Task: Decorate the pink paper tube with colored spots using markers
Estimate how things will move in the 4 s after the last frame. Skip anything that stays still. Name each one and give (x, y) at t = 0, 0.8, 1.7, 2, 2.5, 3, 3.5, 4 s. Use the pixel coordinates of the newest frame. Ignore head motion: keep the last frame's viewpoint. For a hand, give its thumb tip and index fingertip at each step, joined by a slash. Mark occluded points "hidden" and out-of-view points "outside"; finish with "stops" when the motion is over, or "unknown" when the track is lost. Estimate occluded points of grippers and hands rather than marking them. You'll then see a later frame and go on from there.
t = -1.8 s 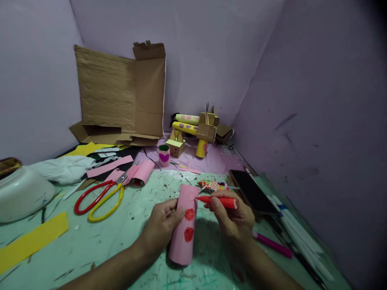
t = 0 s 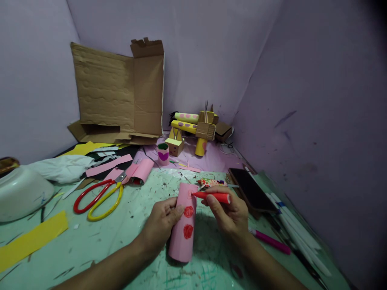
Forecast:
red marker: (212, 197) (212, 199) (211, 197) (212, 200) (214, 201) (212, 202) (215, 200) (219, 184)
left hand: (190, 204)/(189, 212) (191, 204)/(189, 213) (192, 205)/(195, 208) (190, 205)/(194, 205) (191, 207)/(193, 205) (190, 207)/(192, 211) (191, 207)/(194, 206) (186, 199)/(185, 206)
right hand: (210, 198)/(206, 195) (210, 199)/(206, 197) (207, 198)/(206, 193) (208, 200)/(207, 196) (210, 201)/(208, 197) (208, 202)/(205, 198) (212, 199)/(209, 196) (219, 179)/(214, 184)

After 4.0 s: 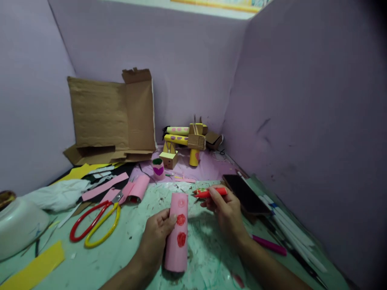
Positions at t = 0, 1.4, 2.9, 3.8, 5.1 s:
pink paper tube with red spots: (178, 232) (179, 214) (181, 227) stops
red marker: (210, 193) (212, 193) (206, 197) (206, 199) (205, 202)
left hand: (181, 211)/(182, 218) (180, 203)/(183, 208) (187, 208)/(189, 211) stops
right hand: (210, 188)/(207, 193) (210, 194)/(207, 188) (205, 198)/(202, 194) (204, 198)/(202, 197) (203, 202)/(199, 200)

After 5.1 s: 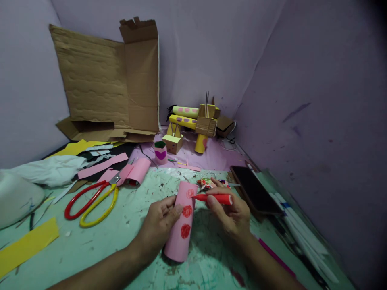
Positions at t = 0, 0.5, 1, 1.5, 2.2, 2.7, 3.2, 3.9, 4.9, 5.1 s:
right hand: (209, 198)/(205, 196) (210, 196)/(208, 195) (209, 197)/(205, 195) (209, 197)/(204, 193) (216, 185)/(211, 184) (211, 191)/(207, 188) (209, 191)/(206, 189) (207, 195)/(205, 190) (205, 199)/(201, 196) (207, 198)/(203, 194)

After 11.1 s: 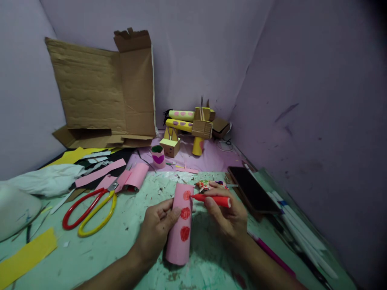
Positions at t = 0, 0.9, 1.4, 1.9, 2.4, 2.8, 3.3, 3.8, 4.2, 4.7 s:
red marker: (211, 200) (210, 199) (209, 198) (223, 198) outside outside outside outside outside outside
left hand: (185, 206)/(190, 203) (185, 205)/(190, 202) (187, 207)/(191, 201) (185, 207)/(186, 203) (188, 211)/(187, 208) (190, 212)/(187, 208) (189, 213)/(187, 206) (189, 212)/(186, 210) stops
right hand: (207, 200)/(202, 198) (206, 199)/(201, 196) (206, 198)/(202, 196) (225, 201)/(221, 199) outside outside outside outside outside outside

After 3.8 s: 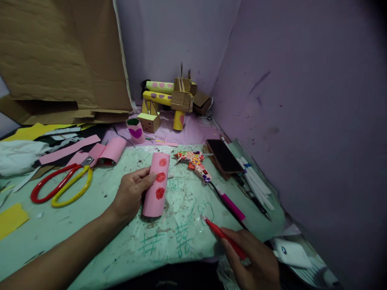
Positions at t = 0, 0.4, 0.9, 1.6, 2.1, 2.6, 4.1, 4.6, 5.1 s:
red marker: (226, 238) (226, 237) (227, 236) (227, 232) (227, 211) (184, 152) (180, 159) stops
right hand: (227, 242)/(218, 229) (225, 235)/(218, 229) (224, 229)/(224, 236) (226, 225)/(224, 236) (224, 201)/(224, 206) (185, 150)/(182, 147) (179, 159)/(176, 157) stops

